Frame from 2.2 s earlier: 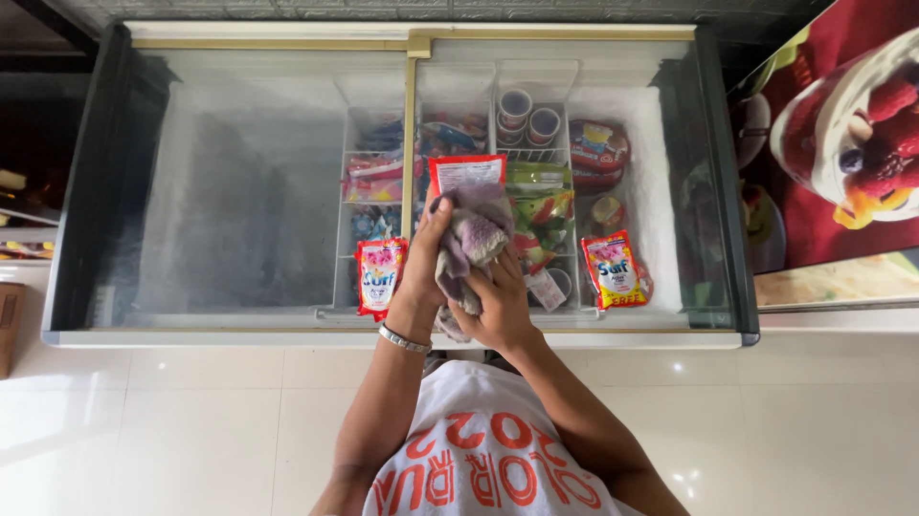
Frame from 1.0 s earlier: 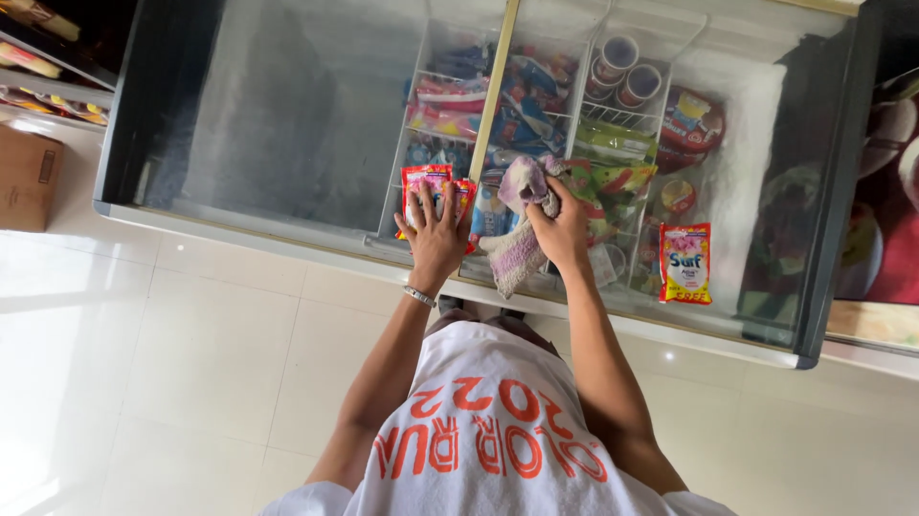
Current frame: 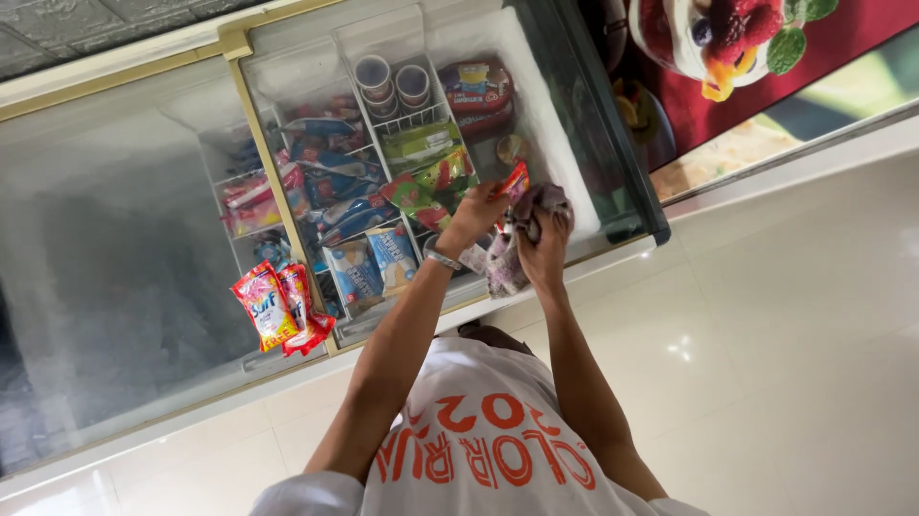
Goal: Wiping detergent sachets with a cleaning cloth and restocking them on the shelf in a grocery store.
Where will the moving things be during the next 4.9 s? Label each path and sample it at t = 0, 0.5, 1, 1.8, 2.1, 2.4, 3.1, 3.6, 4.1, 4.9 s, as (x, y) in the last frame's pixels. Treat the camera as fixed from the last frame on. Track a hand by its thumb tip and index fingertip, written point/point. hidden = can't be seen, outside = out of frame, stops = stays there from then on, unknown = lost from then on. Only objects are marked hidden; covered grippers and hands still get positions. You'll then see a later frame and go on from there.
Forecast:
purple and white cleaning cloth: (523, 236) (349, 194) (233, 261) (320, 221) (264, 259) (310, 238) (329, 237) (353, 246) (361, 259) (361, 259)
red Surf detergent sachet: (513, 186) (325, 248) (299, 257) (243, 275) (268, 295) (289, 313) (305, 295) (216, 325) (254, 315) (209, 351)
red Surf detergent sachet: (266, 307) (266, 307) (266, 307) (266, 307) (266, 307) (266, 307) (266, 307) hidden hidden (197, 299)
left hand: (511, 197)/(505, 181) (317, 219)/(334, 198) (222, 302)/(236, 262) (263, 253)/(240, 232) (251, 266)/(265, 238) (291, 275)/(247, 245) (349, 299)/(308, 270) (300, 320)/(253, 280) (267, 314)/(235, 307) (225, 335)/(183, 324)
right hand: (518, 224)/(530, 205) (357, 248)/(340, 209) (245, 312)/(196, 288) (311, 222)/(313, 220) (271, 312)/(238, 275) (306, 242)/(288, 218) (329, 260)/(337, 256) (283, 270)/(276, 271) (277, 322)/(289, 273) (226, 304)/(232, 283)

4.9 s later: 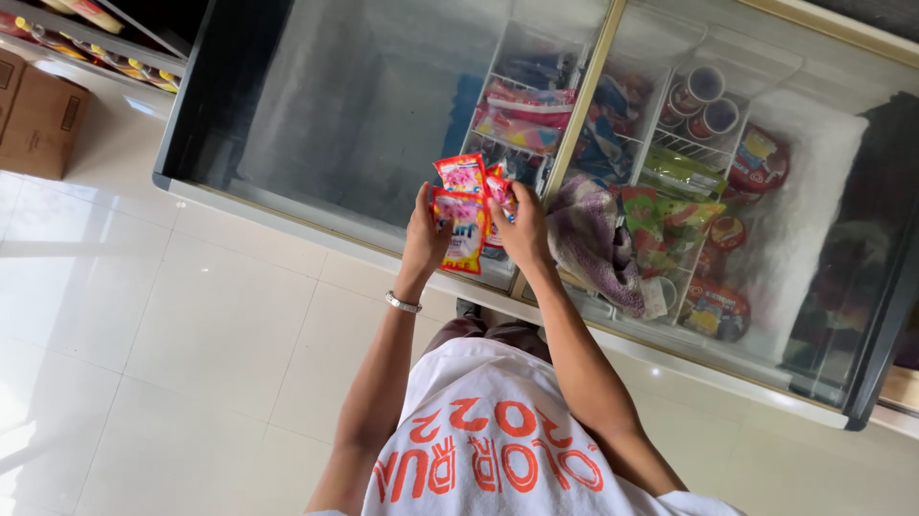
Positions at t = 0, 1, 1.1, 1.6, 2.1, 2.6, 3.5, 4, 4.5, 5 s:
red Surf detergent sachet: (458, 231) (449, 195) (451, 194) (449, 200) (453, 216) (472, 218) (445, 214) (613, 311) outside outside
red Surf detergent sachet: (497, 201) (497, 201) (497, 201) (497, 201) (497, 201) (504, 200) (504, 190) (652, 279) (849, 491) hidden
left hand: (447, 217)/(424, 182) (424, 174)/(435, 174) (422, 174)/(434, 166) (429, 177)/(425, 178) (437, 198)/(430, 194) (470, 205)/(472, 194) (437, 200)/(451, 201) (639, 316)/(657, 283) outside outside
right hand: (489, 200)/(500, 185) (475, 175)/(479, 170) (473, 178)/(475, 172) (457, 209)/(460, 188) (500, 186)/(498, 189) (514, 183)/(523, 178) (514, 187)/(528, 185) (686, 288)/(673, 263) outside outside

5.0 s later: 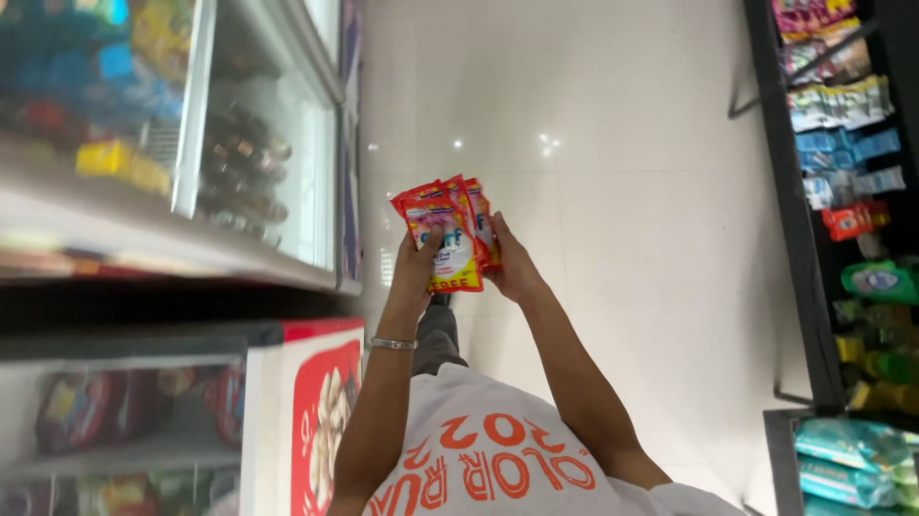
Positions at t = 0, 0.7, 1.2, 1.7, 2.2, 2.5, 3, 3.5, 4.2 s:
red Surf detergent sachet: (444, 244) (563, 40) outside outside outside outside outside outside outside
left hand: (437, 227)/(441, 219) (557, 7)/(561, 25) outside outside outside outside outside outside outside
right hand: (499, 215)/(472, 223) (565, 51)/(576, 48) outside outside outside outside outside outside outside

